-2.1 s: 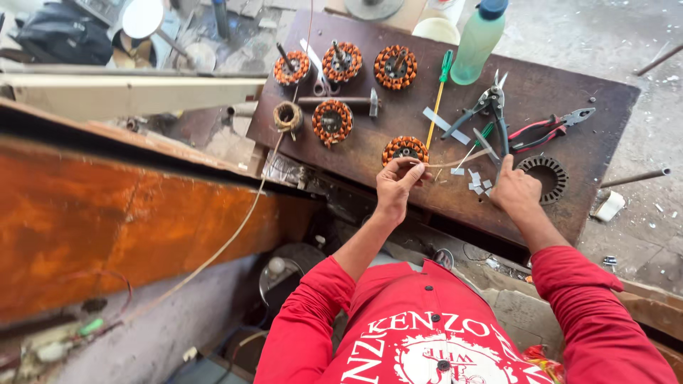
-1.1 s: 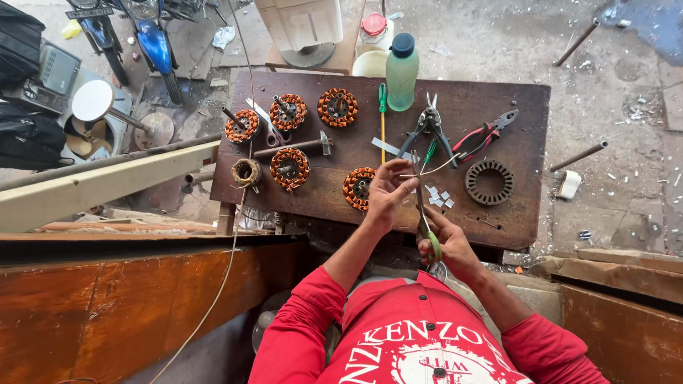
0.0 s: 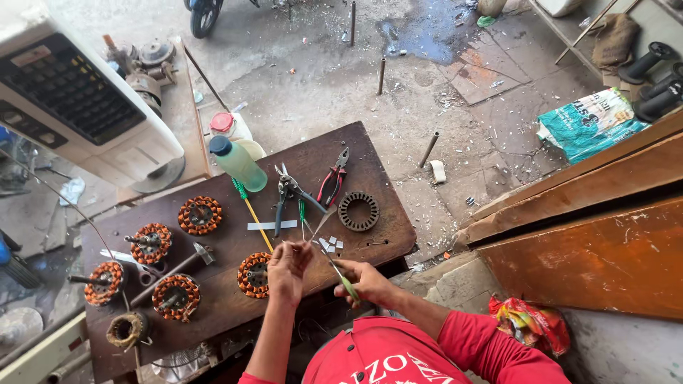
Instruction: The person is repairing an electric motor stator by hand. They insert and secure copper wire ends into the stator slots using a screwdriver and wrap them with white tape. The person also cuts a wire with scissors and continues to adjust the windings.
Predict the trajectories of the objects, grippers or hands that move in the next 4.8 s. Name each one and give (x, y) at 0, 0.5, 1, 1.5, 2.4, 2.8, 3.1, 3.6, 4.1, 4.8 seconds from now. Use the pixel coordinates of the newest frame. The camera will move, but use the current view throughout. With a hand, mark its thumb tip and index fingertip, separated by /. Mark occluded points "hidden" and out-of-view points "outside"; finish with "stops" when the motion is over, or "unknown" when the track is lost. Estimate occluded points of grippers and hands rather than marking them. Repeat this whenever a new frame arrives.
long cream wire sleeve: (321, 224) (308, 234) (319, 225) (325, 227) (323, 232) (321, 239) (315, 247) (311, 237) (313, 241) (324, 235)
left hand: (285, 244)/(294, 243) (312, 248)/(315, 258) (319, 253)/(326, 250) (317, 253)/(321, 250) (311, 256)/(316, 253) (313, 257)/(314, 254) (311, 254)/(310, 253) (300, 247)/(302, 243) (295, 248)/(298, 244) (315, 252)/(318, 249)
right hand: (336, 293)/(328, 259) (343, 303)/(334, 258) (349, 301)/(345, 264) (347, 304)/(345, 265) (353, 303)/(344, 274) (355, 302)/(340, 276) (357, 296)/(338, 276) (354, 287)/(343, 270) (356, 295)/(342, 286) (349, 296)/(346, 267)

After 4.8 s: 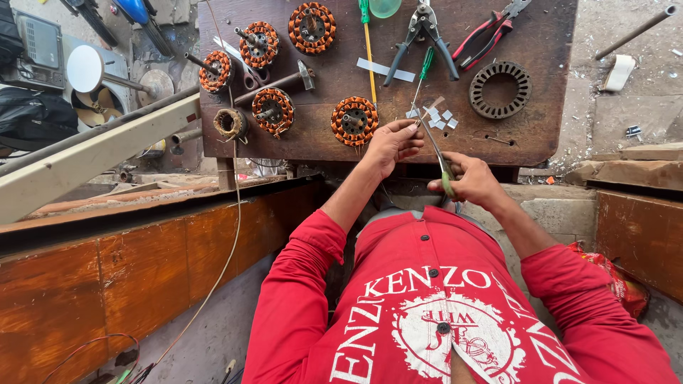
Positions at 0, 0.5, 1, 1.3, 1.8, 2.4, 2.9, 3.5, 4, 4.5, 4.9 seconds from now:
green-handled scissors: (441, 160) (454, 145) (470, 124) stops
short cream sleeve piece: hidden hidden hidden (412, 130) (360, 147) (419, 133) (398, 133) (392, 134) (391, 133) (392, 141) (383, 144)
left hand: (412, 126)/(416, 123) (420, 125)/(423, 121) (423, 129)/(424, 119) (394, 155)/(380, 133) (375, 175)/(373, 192) (370, 142)/(369, 139) (378, 142)/(376, 140) (378, 141)/(378, 139) (379, 142)/(379, 139) (370, 148)/(370, 140) (369, 150)/(369, 145)
right hand: (432, 187)/(440, 155) (450, 173)/(453, 144) (442, 136)/(442, 131) (419, 131)/(421, 125) (366, 154)/(359, 143) (414, 134)/(414, 134) (399, 130)/(400, 130) (391, 132)/(393, 131) (392, 130)/(393, 130) (390, 138)/(391, 137) (381, 144)/(383, 142)

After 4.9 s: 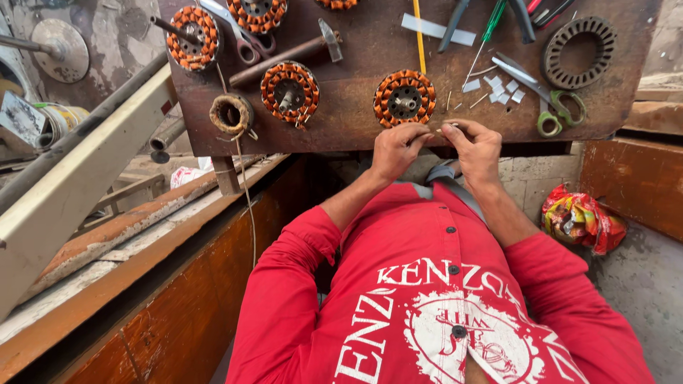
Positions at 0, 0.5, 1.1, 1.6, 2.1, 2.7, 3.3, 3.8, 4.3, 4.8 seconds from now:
short cream sleeve piece: (448, 100) (448, 100) (448, 100) (448, 100) (452, 92) (456, 110) (461, 131) (458, 131) (508, 126) (496, 130)
left hand: (431, 136)/(431, 129) (436, 134)/(434, 128) (424, 130)/(424, 130) (405, 98)/(409, 74) (408, 103)/(406, 86) (433, 156)/(442, 141) (427, 140)/(439, 126) (435, 152)/(445, 131) (449, 141)/(450, 133) (457, 139)/(457, 134)
right hand: (447, 127)/(446, 123) (426, 130)/(427, 121) (419, 128)/(422, 112) (483, 91)/(483, 85) (445, 95)/(451, 95) (445, 130)/(450, 119) (445, 138)/(449, 129) (441, 137)/(442, 130) (490, 130)/(502, 115) (485, 131)/(486, 126)

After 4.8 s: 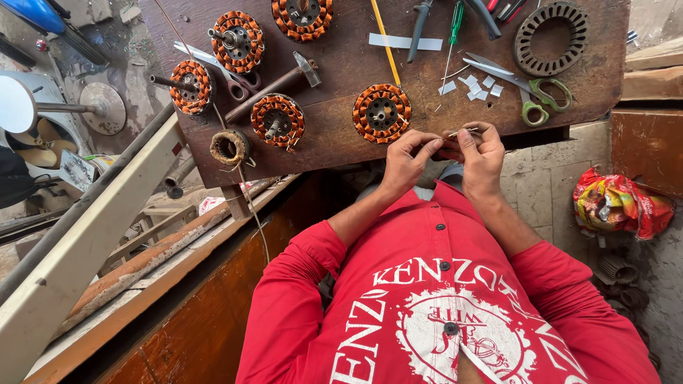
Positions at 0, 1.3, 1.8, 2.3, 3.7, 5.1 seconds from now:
short cream sleeve piece: (461, 131) (455, 132) (447, 135) (436, 134) (447, 133) (452, 129)
left hand: (438, 144)/(439, 139) (437, 145)/(436, 141) (435, 145)/(435, 138) (420, 146)/(419, 135) (357, 127)/(356, 129) (433, 145)/(430, 141)
right hand: (464, 131)/(466, 126) (456, 133)/(460, 126) (447, 138)/(449, 133) (437, 137)/(437, 127) (451, 133)/(449, 130) (458, 127)/(457, 126)

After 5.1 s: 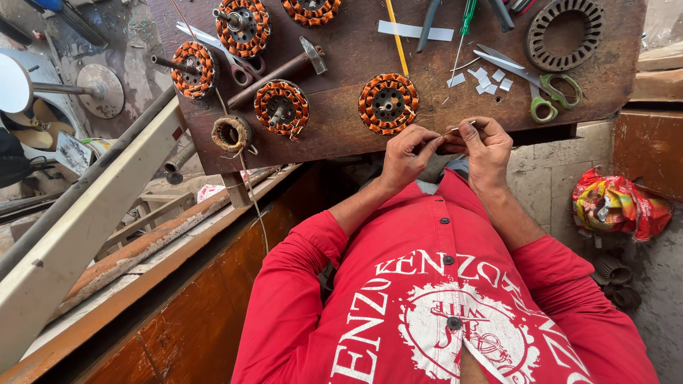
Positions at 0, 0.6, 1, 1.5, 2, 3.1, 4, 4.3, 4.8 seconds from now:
short cream sleeve piece: (461, 126) (458, 129) (441, 134) (415, 128) (415, 128) (410, 141) hidden hidden hidden
left hand: (440, 141)/(438, 137) (441, 141)/(439, 136) (430, 143)/(429, 135) (424, 166)/(415, 152) (435, 154)/(432, 146) (404, 145)/(404, 141) (402, 132)/(397, 123) (399, 135)/(395, 121) (397, 141)/(396, 124)
right hand: (466, 124)/(465, 123) (460, 128)/(460, 125) (443, 137)/(443, 132) (449, 116)/(454, 101) (463, 147)/(459, 141) (419, 144)/(419, 136) (411, 128)/(415, 124) (409, 130)/(414, 124) (413, 133)/(413, 124)

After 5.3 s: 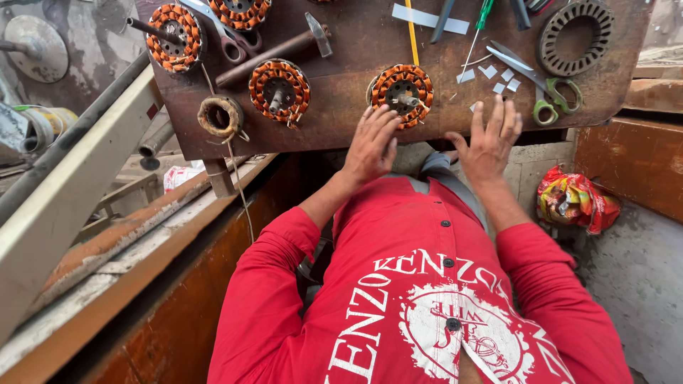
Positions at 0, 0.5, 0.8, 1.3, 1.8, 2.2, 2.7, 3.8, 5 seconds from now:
copper-wound stator: (401, 96) (414, 102) (414, 102) (414, 102) (414, 102) (414, 102) (414, 102) (414, 96) (406, 99)
small white paper square: (475, 107) (434, 152) (431, 141) (425, 119) (423, 121) (428, 117) hidden hidden hidden
left hand: (391, 143)/(395, 122) (432, 148)/(431, 147) (435, 135)/(421, 131) (424, 119)/(422, 118) (417, 128)/(420, 125) (435, 129)/(422, 120) (438, 134)/(435, 124) (410, 131)/(400, 96) (402, 132)/(399, 91)
right hand: (452, 135)/(476, 107) (442, 160)/(442, 141) (445, 141)/(447, 133) (435, 121)/(435, 114) (437, 119)/(441, 113) (432, 120)/(434, 113) (432, 119)/(434, 111) (427, 115)/(432, 108) (456, 147)/(478, 108)

